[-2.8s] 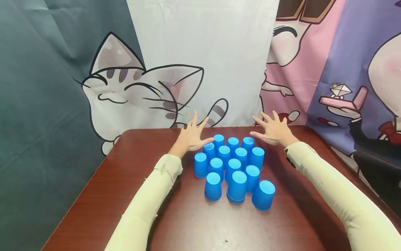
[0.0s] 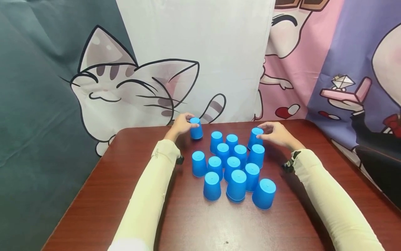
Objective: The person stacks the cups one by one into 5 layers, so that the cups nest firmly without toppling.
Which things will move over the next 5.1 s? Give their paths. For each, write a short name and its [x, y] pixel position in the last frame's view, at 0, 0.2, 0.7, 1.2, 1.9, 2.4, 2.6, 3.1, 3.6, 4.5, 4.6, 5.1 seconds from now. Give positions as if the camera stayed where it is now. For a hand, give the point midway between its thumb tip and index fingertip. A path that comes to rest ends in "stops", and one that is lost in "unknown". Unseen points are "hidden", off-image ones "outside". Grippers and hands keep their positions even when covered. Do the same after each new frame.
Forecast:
blue plastic cup: [256, 137] [256, 138] [256, 137] [256, 136] [251, 131] [241, 123] [236, 122] [228, 120] [223, 121] [213, 124] [213, 124] [207, 126]
left hand: [195, 120] [196, 117] [199, 118] [197, 122] [196, 123] [189, 128] [188, 131] stops
right hand: [258, 131] [258, 131] [258, 130] [258, 130] [254, 123] [244, 115] [238, 113] [230, 112] [223, 113] [213, 117] [212, 117] [208, 118]

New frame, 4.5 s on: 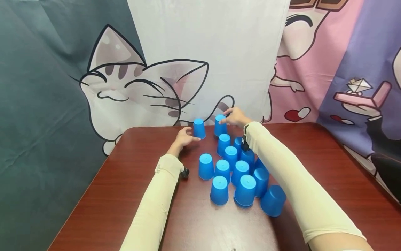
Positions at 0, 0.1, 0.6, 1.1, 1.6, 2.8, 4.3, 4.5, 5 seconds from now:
blue plastic cup: [221, 125] [221, 126] [215, 127] stops
left hand: [194, 133] [194, 133] [194, 134] [194, 134] [194, 136] [196, 138] [209, 160] stops
right hand: [221, 119] [221, 119] [216, 120] [215, 122] [214, 122] [221, 130] [224, 142] stops

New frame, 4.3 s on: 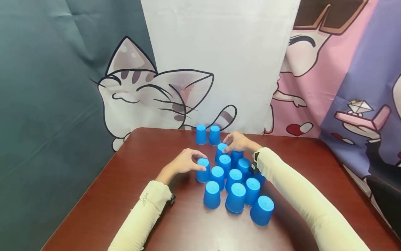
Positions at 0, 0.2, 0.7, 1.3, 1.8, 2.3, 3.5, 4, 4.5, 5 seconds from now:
blue plastic cup: [222, 152] [221, 152] [221, 153] [221, 152] [222, 150] [224, 144] [228, 136] stops
right hand: [223, 148] [223, 148] [223, 148] [223, 148] [223, 145] [226, 138] [229, 132] [235, 134] [236, 146] [238, 151]

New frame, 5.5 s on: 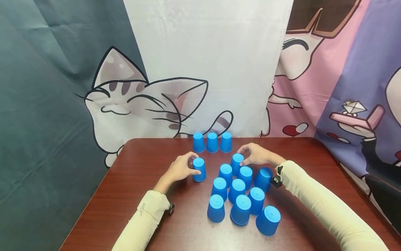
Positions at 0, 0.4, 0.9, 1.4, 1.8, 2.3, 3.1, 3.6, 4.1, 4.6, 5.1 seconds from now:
blue plastic cup: [199, 169] [194, 163] [190, 154] [188, 149] [186, 145] [185, 143] [188, 143] [191, 143] stops
blue plastic cup: [237, 164] [237, 163] [237, 163] [237, 163] [237, 163] [238, 162] [245, 154] [249, 149] [251, 146] [249, 144] [248, 144]
left hand: [199, 165] [194, 157] [190, 148] [187, 143] [184, 139] [182, 138] [183, 141] [185, 141] [188, 142] stops
right hand: [238, 160] [238, 160] [238, 160] [238, 161] [238, 161] [239, 160] [247, 150] [252, 144] [254, 141] [252, 139] [250, 139]

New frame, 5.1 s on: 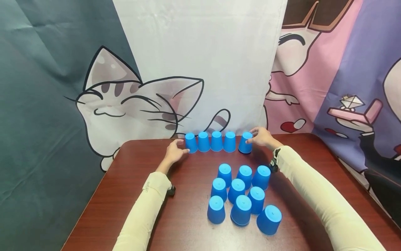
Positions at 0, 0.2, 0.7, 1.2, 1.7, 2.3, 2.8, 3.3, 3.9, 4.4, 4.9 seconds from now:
left hand: [184, 145] [184, 146] [185, 146] [185, 147] [185, 147] [200, 150] [214, 162] [222, 176] [221, 180] [222, 186] [219, 183]
right hand: [248, 137] [247, 138] [246, 138] [246, 138] [249, 137] [255, 143] [265, 156] [264, 167] [264, 176] [264, 178] [263, 179]

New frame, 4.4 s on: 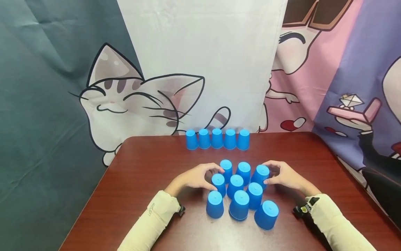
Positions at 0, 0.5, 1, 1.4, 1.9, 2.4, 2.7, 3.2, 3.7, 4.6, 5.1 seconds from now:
blue plastic cup: [260, 176] [260, 176] [260, 171] [260, 159] [259, 149] [257, 138] [254, 136] [247, 132] [243, 130] [238, 127] [238, 126]
right hand: [263, 175] [261, 176] [263, 170] [264, 158] [264, 147] [261, 136] [259, 134] [251, 130] [246, 128] [242, 125] [242, 125]

